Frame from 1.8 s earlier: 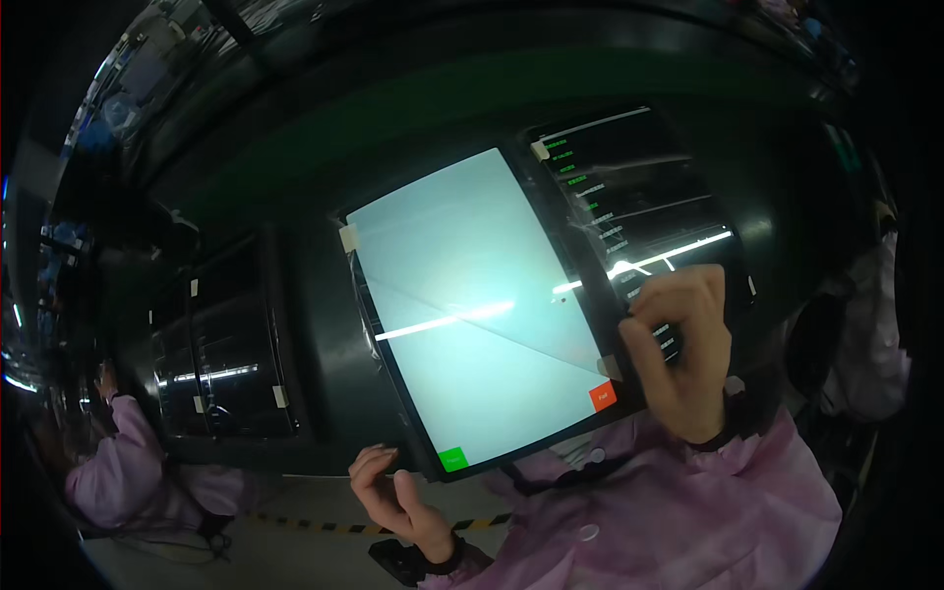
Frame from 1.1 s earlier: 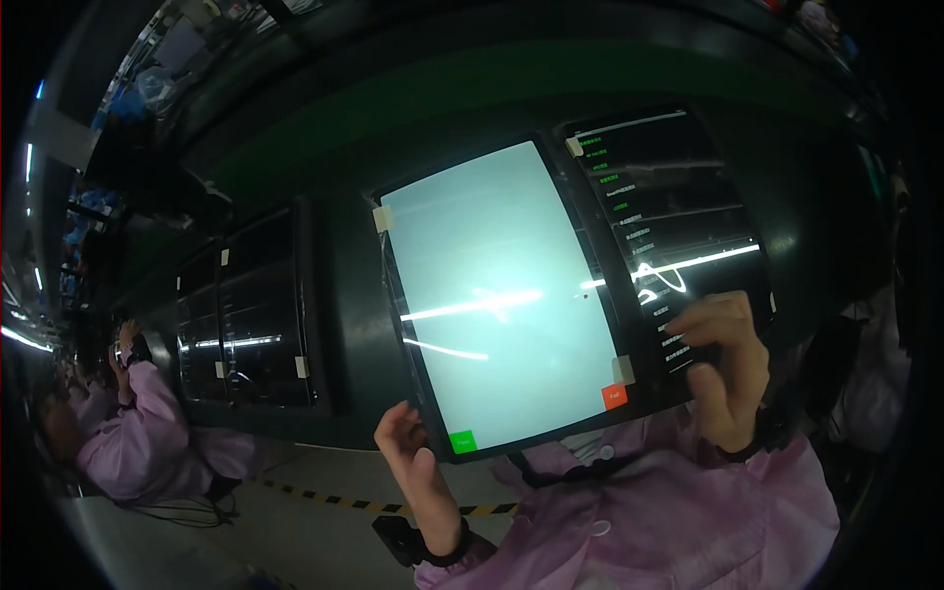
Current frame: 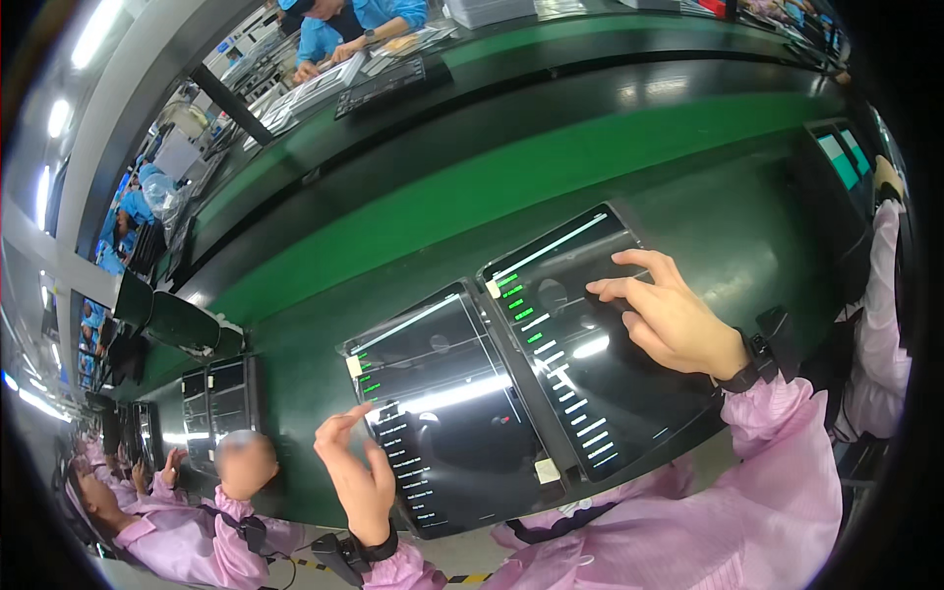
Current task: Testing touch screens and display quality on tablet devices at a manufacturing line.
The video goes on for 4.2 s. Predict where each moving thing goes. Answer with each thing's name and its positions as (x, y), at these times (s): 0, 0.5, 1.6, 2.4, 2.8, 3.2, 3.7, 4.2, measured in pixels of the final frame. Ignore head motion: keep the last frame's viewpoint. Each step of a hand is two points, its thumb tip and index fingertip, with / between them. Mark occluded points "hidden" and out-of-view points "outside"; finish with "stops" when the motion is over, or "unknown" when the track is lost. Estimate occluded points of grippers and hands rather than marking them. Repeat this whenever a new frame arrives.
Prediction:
left hand: (371, 449)/(354, 416) (351, 447)/(333, 417) (365, 481)/(353, 468) (361, 494)/(366, 454) (363, 485)/(368, 443) (361, 478)/(363, 441) (365, 481)/(359, 439) (374, 501)/(354, 456)
right hand: (632, 320)/(606, 294) (628, 324)/(602, 297) (588, 288)/(556, 264) (705, 387)/(711, 309) (703, 388)/(715, 310) (712, 387)/(716, 306) stops

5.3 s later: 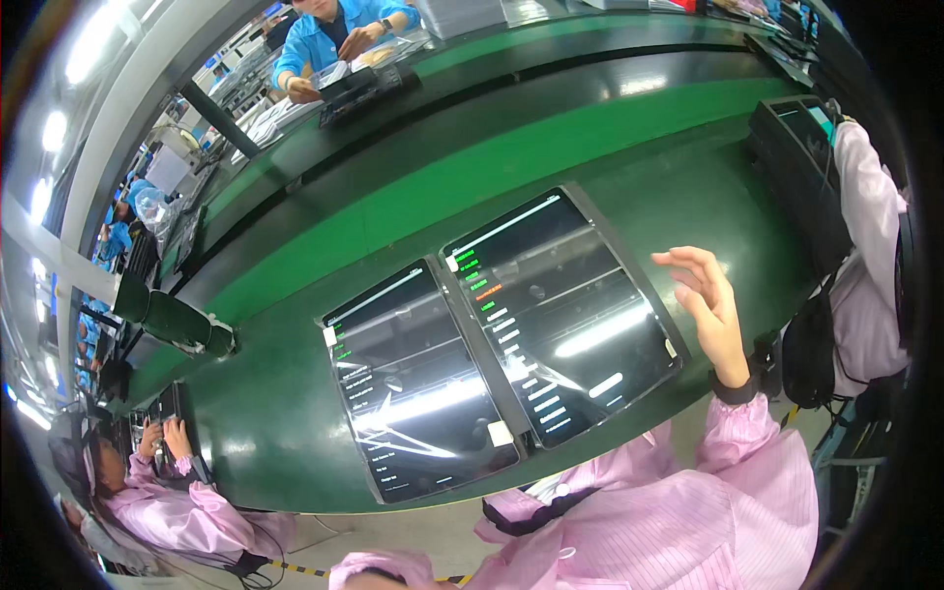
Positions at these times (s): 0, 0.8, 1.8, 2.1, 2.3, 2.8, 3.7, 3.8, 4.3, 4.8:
left hand: outside (343, 394)/(337, 370) (337, 426)/(323, 401) (337, 430)/(326, 404) (339, 425)/(326, 399) (339, 423)/(324, 396) (345, 425)/(327, 397) (349, 422)/(332, 395) (347, 422)/(330, 392) (326, 403)/(309, 373)
right hand: (682, 292)/(677, 246) (638, 240)/(626, 213) (627, 287)/(597, 257) (631, 291)/(602, 262) (618, 302)/(587, 276) (595, 315)/(564, 290) (599, 322)/(562, 298) (602, 321)/(566, 297) (591, 322)/(556, 298) (578, 291)/(544, 265)

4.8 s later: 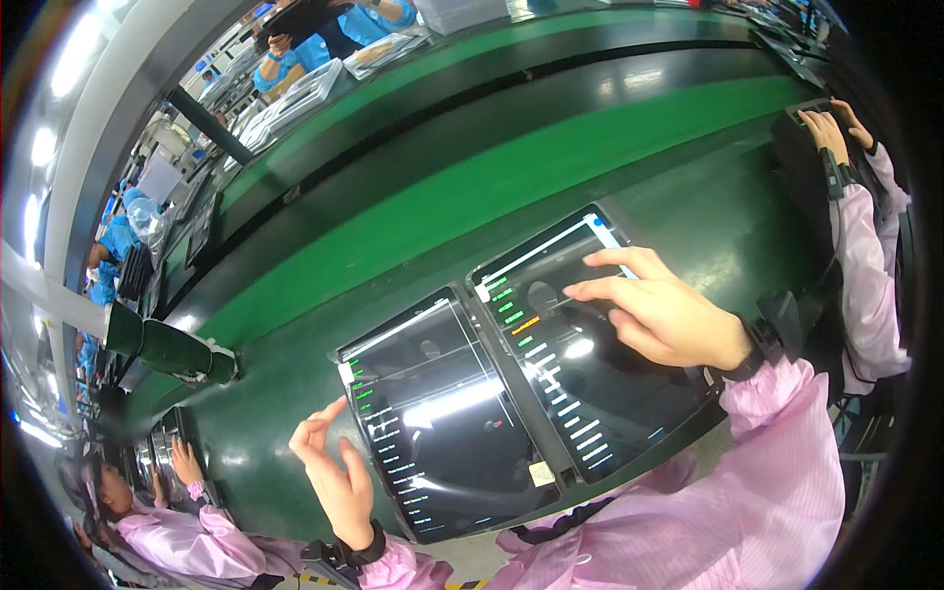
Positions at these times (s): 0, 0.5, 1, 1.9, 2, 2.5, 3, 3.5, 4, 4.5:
left hand: (342, 448)/(321, 420) (348, 402)/(339, 377) (373, 426)/(363, 401) (515, 527)/(518, 499) (507, 526)/(509, 503) (346, 465)/(317, 436) (339, 407)/(323, 381) (425, 479)/(413, 451) (497, 528)/(489, 496) (505, 536)/(502, 494)
right hand: (618, 321)/(583, 295) (544, 302)/(516, 282) (575, 316)/(550, 301) (700, 392)/(674, 370) (704, 399)/(680, 376) (731, 374)/(718, 342) (732, 340)/(723, 322) (727, 339)/(720, 322) (726, 342)/(720, 322) (726, 333)/(721, 313)

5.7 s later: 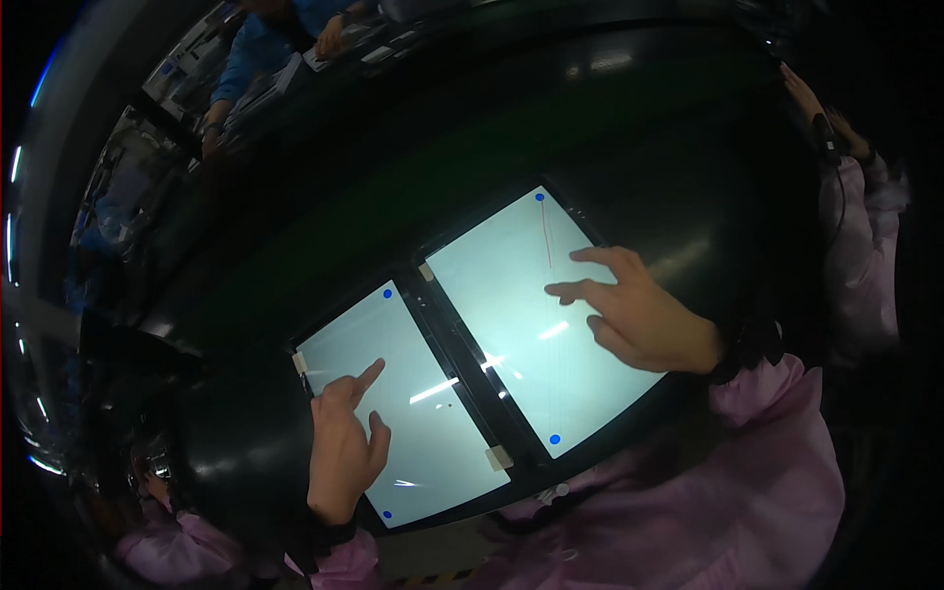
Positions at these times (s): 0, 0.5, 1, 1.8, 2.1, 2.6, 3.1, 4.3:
left hand: (367, 421)/(360, 382) (365, 466)/(351, 435) (353, 411)/(338, 373) (376, 466)/(363, 430) (395, 539)/(382, 500) (403, 554)/(389, 517) (338, 488)/(308, 462) (376, 409)/(363, 367)
right hand: (599, 318)/(569, 292) (594, 450)/(567, 428) (648, 403)/(621, 374) (711, 313)/(706, 290) (713, 308)/(707, 286) (712, 306)/(709, 281) (641, 286)/(612, 245) (687, 268)/(673, 250)

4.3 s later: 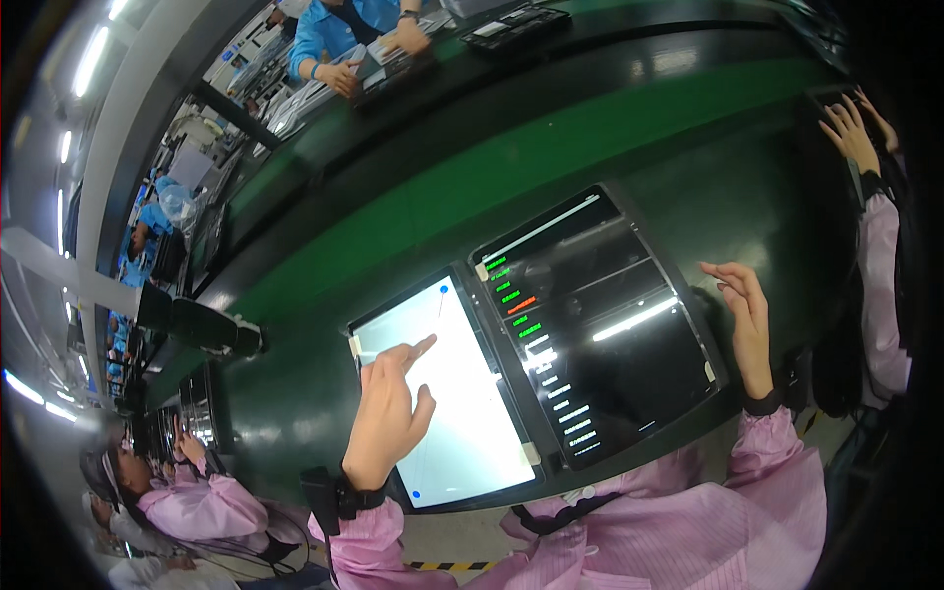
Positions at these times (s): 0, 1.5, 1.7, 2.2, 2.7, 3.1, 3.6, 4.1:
left hand: (420, 391)/(413, 352) (430, 341)/(425, 302) (429, 375)/(423, 337) (417, 494)/(405, 459) (419, 538)/(403, 505) (385, 509)/(364, 486) (380, 444)/(365, 419) (379, 437)/(366, 412)
right hand: (730, 289)/(718, 269) (732, 293)/(722, 282) (732, 294)/(722, 283) (733, 289)/(721, 279) (733, 283)/(721, 273) (729, 294)/(713, 257) (652, 330)/(618, 308) (636, 340)/(602, 315)

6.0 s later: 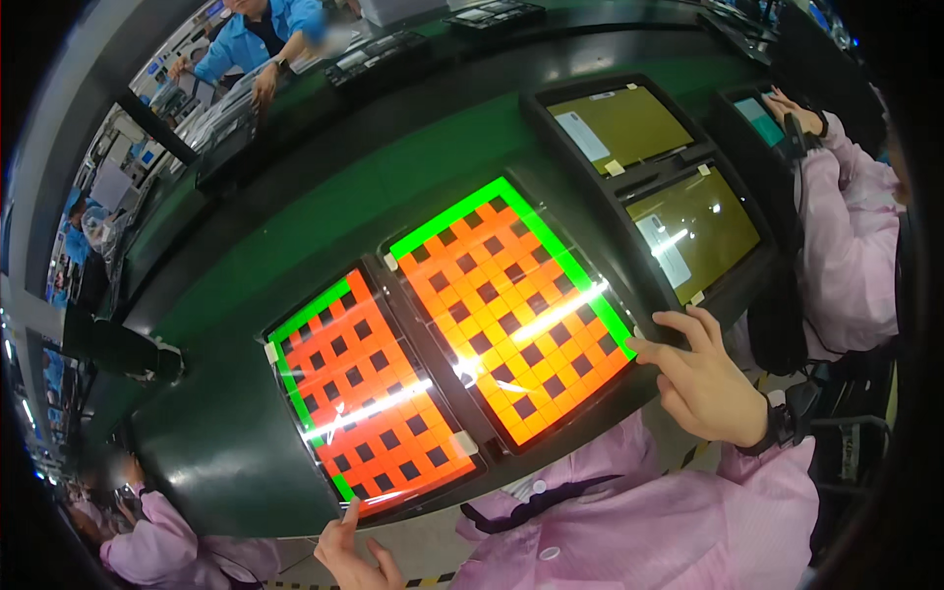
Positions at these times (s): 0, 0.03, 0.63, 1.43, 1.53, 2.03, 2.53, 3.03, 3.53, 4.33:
left hand: (372, 549)/(340, 516) (377, 550)/(347, 516) (418, 483)/(412, 432) (445, 512)/(445, 460) (398, 464)/(393, 412) (309, 412)/(293, 370) (332, 446)/(317, 400) (382, 466)/(377, 419) (397, 502)/(382, 463) (367, 521)/(359, 474)
right hand: (664, 385)/(642, 349) (663, 389)/(641, 353) (544, 401)/(518, 368) (567, 458)/(557, 434) (542, 390)/(530, 365) (533, 261)/(532, 248) (557, 305)/(535, 271) (559, 360)/(528, 337) (567, 420)/(533, 399) (531, 264)/(497, 240)

